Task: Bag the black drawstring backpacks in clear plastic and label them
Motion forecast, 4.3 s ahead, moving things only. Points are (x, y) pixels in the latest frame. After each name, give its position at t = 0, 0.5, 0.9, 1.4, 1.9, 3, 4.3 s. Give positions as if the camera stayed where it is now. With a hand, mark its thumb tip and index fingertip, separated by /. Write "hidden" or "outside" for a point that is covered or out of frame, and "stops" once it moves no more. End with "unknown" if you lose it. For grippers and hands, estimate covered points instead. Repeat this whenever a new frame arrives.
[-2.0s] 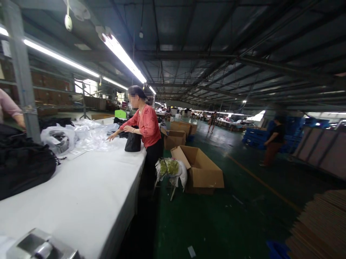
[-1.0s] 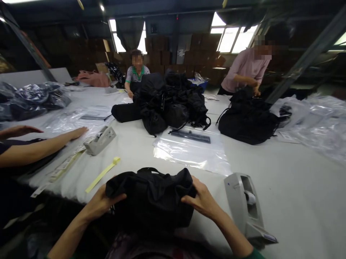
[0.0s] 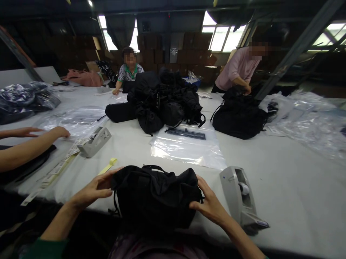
black drawstring backpack: (156, 196) (159, 195) (154, 202) (160, 199) (168, 195) (172, 181) (172, 181)
left hand: (114, 187)/(122, 174) (137, 180)/(145, 163) (144, 147)/(148, 163) unknown
right hand: (188, 202)/(188, 176) (187, 196)/(190, 183) (194, 189)/(191, 184) (189, 185)/(189, 194) (198, 184)/(200, 188) (188, 148)/(190, 151) (184, 143)/(189, 145)

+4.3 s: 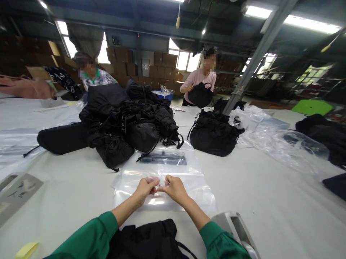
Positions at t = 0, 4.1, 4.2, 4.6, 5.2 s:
black drawstring backpack: (147, 243) (147, 243) (147, 243) (147, 243) outside
clear plastic bag: (163, 180) (138, 217) (140, 217) (142, 219) (137, 248)
left hand: (159, 184)/(158, 181) (82, 258)/outside (76, 252)/outside (91, 229)/(90, 230) outside
right hand: (159, 181)/(166, 183) (182, 246)/outside (186, 257)/outside (177, 252)/outside outside/(193, 252)

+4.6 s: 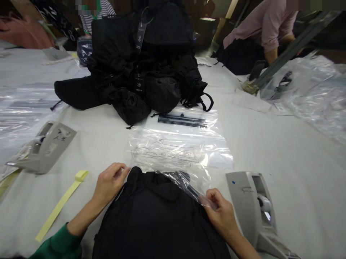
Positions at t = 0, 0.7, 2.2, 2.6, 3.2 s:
black drawstring backpack: (159, 222) (162, 220) hidden hidden (169, 219)
clear plastic bag: (170, 169) (164, 187) hidden hidden (168, 194)
left hand: (127, 170)/(126, 170) (102, 222)/(109, 210) unknown
right hand: (201, 195)/(206, 200) (216, 209)/(213, 196) unknown

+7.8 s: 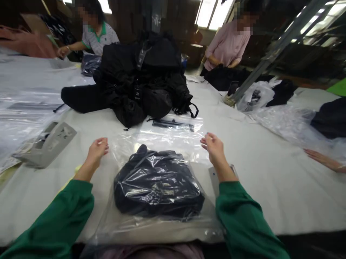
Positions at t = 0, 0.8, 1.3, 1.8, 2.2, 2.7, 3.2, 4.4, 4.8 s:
black drawstring backpack: (157, 185) (156, 178) (154, 192) (155, 193) (153, 187) (157, 181) (156, 191) (157, 180) (153, 183)
clear plastic bag: (158, 189) (158, 180) (155, 189) (155, 190) (154, 187) (161, 186) (159, 193) (157, 190) (153, 192)
left hand: (106, 141)/(106, 143) (140, 224)/(141, 222) (112, 238)/(126, 229) (132, 237)/(129, 230) (144, 226)/(144, 226) (147, 204)/(137, 211) (147, 247)/(148, 242) (136, 202)/(137, 202) (131, 203)/(133, 201)

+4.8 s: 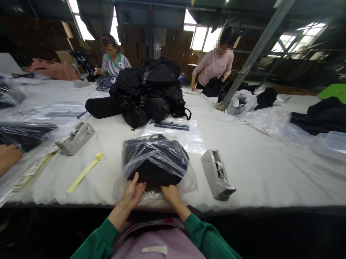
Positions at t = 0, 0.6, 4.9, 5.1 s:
clear plastic bag: (155, 167) (156, 174) (161, 157) (163, 162)
left hand: (139, 173)/(140, 172) (155, 175)/(155, 176) (176, 168)/(188, 156) (175, 187)/(188, 164)
right hand: (159, 183)/(158, 181) (156, 215)/(158, 219) (162, 163)/(158, 149) (164, 152)/(159, 142)

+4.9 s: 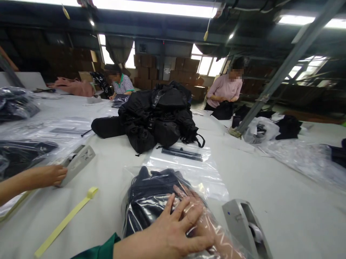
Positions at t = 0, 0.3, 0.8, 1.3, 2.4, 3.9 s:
clear plastic bag: (169, 212) (171, 220) (173, 251) (158, 254) (163, 245) (159, 253)
left hand: outside/(217, 238) outside/(219, 257) outside outside outside outside
right hand: (170, 221)/(166, 204) (173, 201)/(166, 184) outside outside outside outside

